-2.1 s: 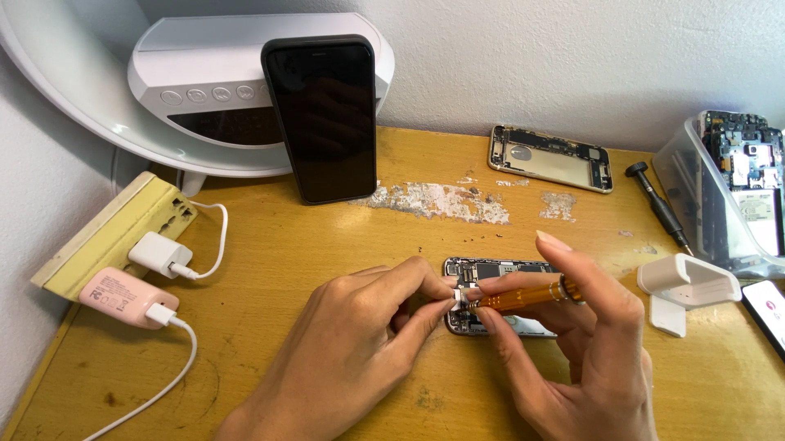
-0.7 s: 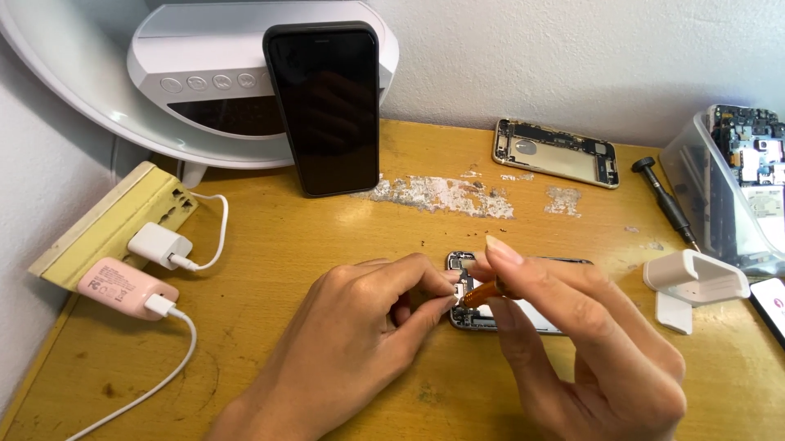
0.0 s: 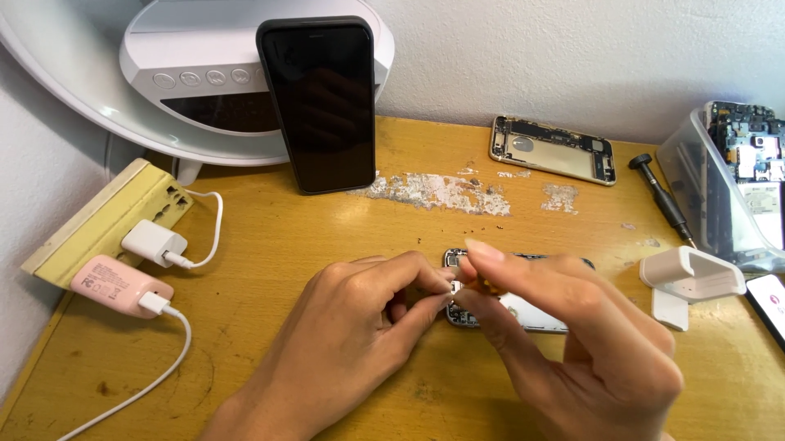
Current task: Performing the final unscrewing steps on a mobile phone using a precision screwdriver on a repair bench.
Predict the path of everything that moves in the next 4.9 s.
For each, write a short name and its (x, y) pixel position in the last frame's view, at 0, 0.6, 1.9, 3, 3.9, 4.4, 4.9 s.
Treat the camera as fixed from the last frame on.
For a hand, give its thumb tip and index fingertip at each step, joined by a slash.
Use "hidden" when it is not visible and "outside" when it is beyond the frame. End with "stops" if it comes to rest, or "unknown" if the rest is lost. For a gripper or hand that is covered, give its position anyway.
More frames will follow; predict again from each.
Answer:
gold precision screwdriver: (486, 287) (510, 279) (502, 291) (521, 289) (501, 289) (500, 291) (469, 282)
right hand: (460, 281)/(486, 251) (476, 283)/(547, 250) (512, 282)/(536, 255) (532, 280)/(596, 260) (498, 294)/(542, 266) (484, 307)/(502, 263) (467, 274)/(477, 233)

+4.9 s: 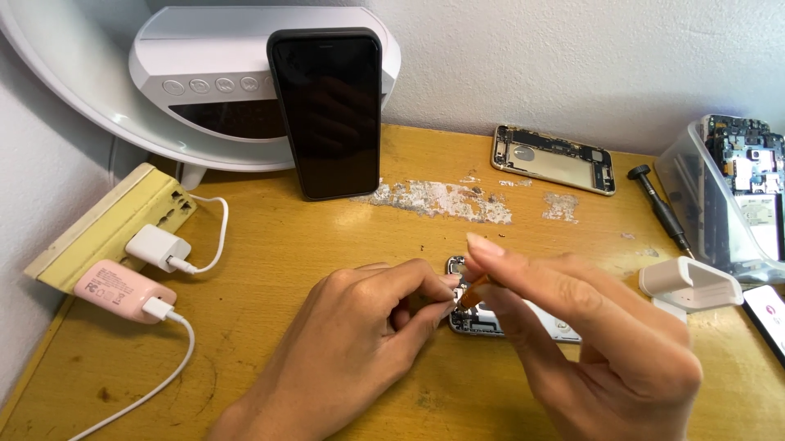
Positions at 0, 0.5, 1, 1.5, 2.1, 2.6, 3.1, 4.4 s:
gold precision screwdriver: (476, 290) (493, 286) (490, 279) (497, 274) (491, 273) (547, 269) (536, 280) (545, 257)
right hand: (473, 283)/(485, 242) (472, 276)/(510, 252) (478, 292)/(517, 241) (490, 286)/(527, 231) (465, 293)/(523, 241) (493, 283)/(611, 222) (486, 287)/(602, 240) (508, 266)/(579, 199)

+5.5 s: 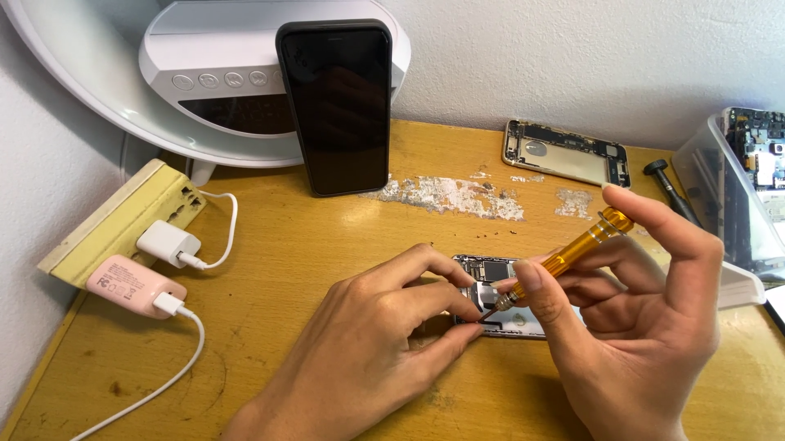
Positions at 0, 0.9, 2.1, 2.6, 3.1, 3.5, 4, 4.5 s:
gold precision screwdriver: (561, 261) (558, 262) (521, 278) (508, 286) (504, 297) (506, 289) (504, 284) (493, 292)
left hand: (476, 332)/(475, 320) (476, 333)/(474, 322) (429, 303)/(462, 301) (428, 305)/(467, 306) (424, 309)/(466, 309) (423, 309)/(465, 301) (423, 309)/(463, 305) (425, 313)/(456, 306)
right hand: (523, 268)/(619, 198) (519, 270)/(611, 199) (476, 300)/(558, 233) (479, 297)/(532, 245) (468, 301)/(530, 258) (472, 306)/(536, 253) (467, 307)/(535, 244) (483, 304)/(516, 253)

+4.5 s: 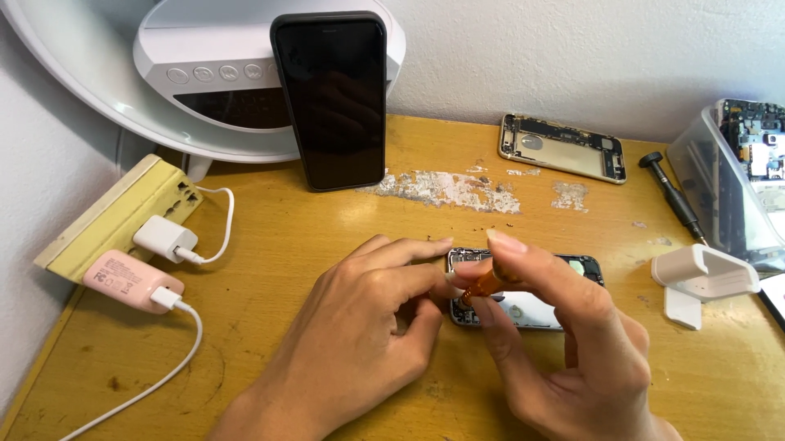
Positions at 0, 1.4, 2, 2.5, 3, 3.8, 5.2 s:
gold precision screwdriver: (488, 283) (511, 171) (489, 194) (500, 197) (505, 205) (525, 200) (528, 242)
opened silver phone with exposed internals: (526, 292) (526, 309) stops
left hand: (421, 306)/(452, 298) (423, 271)/(404, 218) (376, 256)/(391, 222) (410, 264)/(402, 231) (431, 268)/(425, 262) (426, 275)/(417, 271) (435, 284)/(412, 286)
right hand: (479, 296)/(510, 244) (477, 188)/(533, 110) (465, 210)/(504, 142) (475, 208)/(521, 135) (481, 212)/(530, 132) (493, 207)/(573, 105) (493, 243)/(554, 185)

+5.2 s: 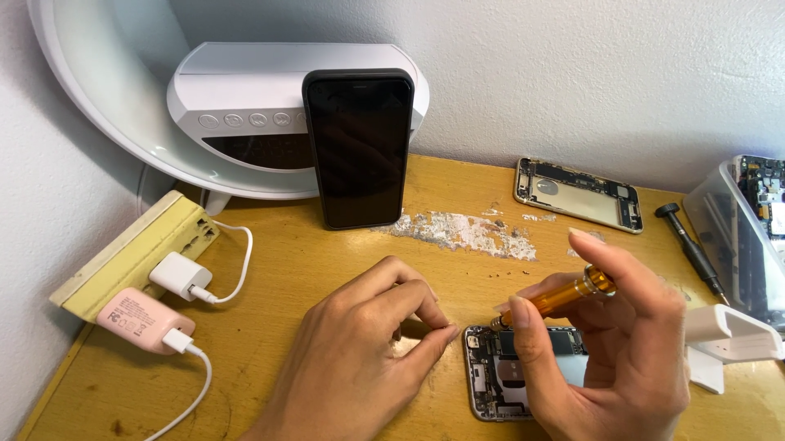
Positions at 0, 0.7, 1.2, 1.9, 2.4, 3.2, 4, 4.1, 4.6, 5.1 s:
gold precision screwdriver: (552, 300) (528, 307) (515, 302) (504, 312) (501, 307) (518, 301) (509, 297) (498, 298) (506, 294) (519, 295)
opened silver phone with exposed internals: (548, 371) (549, 373) (548, 372) (547, 371) (548, 370) (549, 369) (552, 370) (552, 369) (535, 401) (548, 361)
left hand: (452, 334)/(429, 336) (472, 367)/(444, 357) (471, 364)/(446, 357) (469, 365)/(446, 359) (469, 364)/(445, 358) (467, 363)/(444, 356) (470, 364)/(448, 355) (469, 363)/(446, 354) (467, 360)/(442, 359) (477, 372)/(448, 361)
right hand: (515, 298)/(580, 244) (510, 311)/(551, 249) (508, 320)/(546, 261) (514, 297)/(528, 277) (503, 283)/(531, 259) (477, 302)/(533, 264) (470, 304)/(514, 265) (500, 291)/(507, 259) (483, 299)/(518, 255) (474, 318)/(541, 272)

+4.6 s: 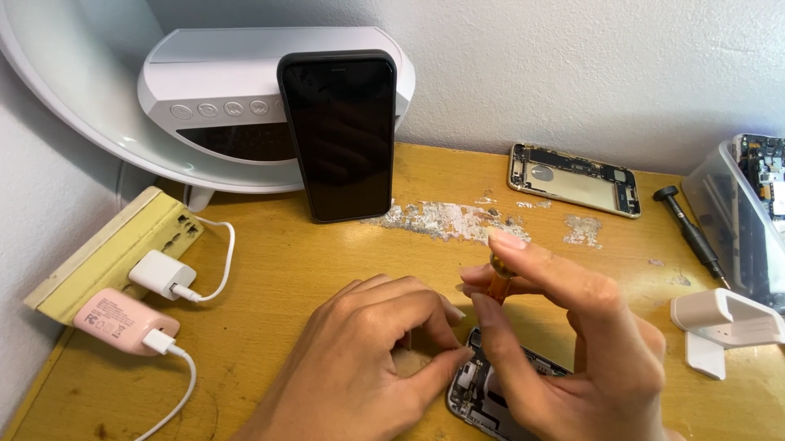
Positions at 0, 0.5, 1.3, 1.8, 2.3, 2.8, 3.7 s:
gold precision screwdriver: (498, 284) (512, 285) (566, 296) (561, 315) (552, 310) (556, 309) (541, 305)
opened silver phone with exposed internals: (530, 394) (543, 353) (549, 362) stops
left hand: (461, 353)/(434, 353) (472, 365)/(440, 355) (475, 351)/(452, 345) (471, 336)/(452, 336) (472, 337)/(451, 335) (474, 341)/(460, 331) (486, 379)/(479, 313)
right hand: (475, 290)/(510, 243) (466, 310)/(535, 260) (500, 305)/(627, 239) (487, 309)/(618, 280) (489, 308)/(609, 273) (494, 305)/(618, 272) (498, 296)/(567, 264)

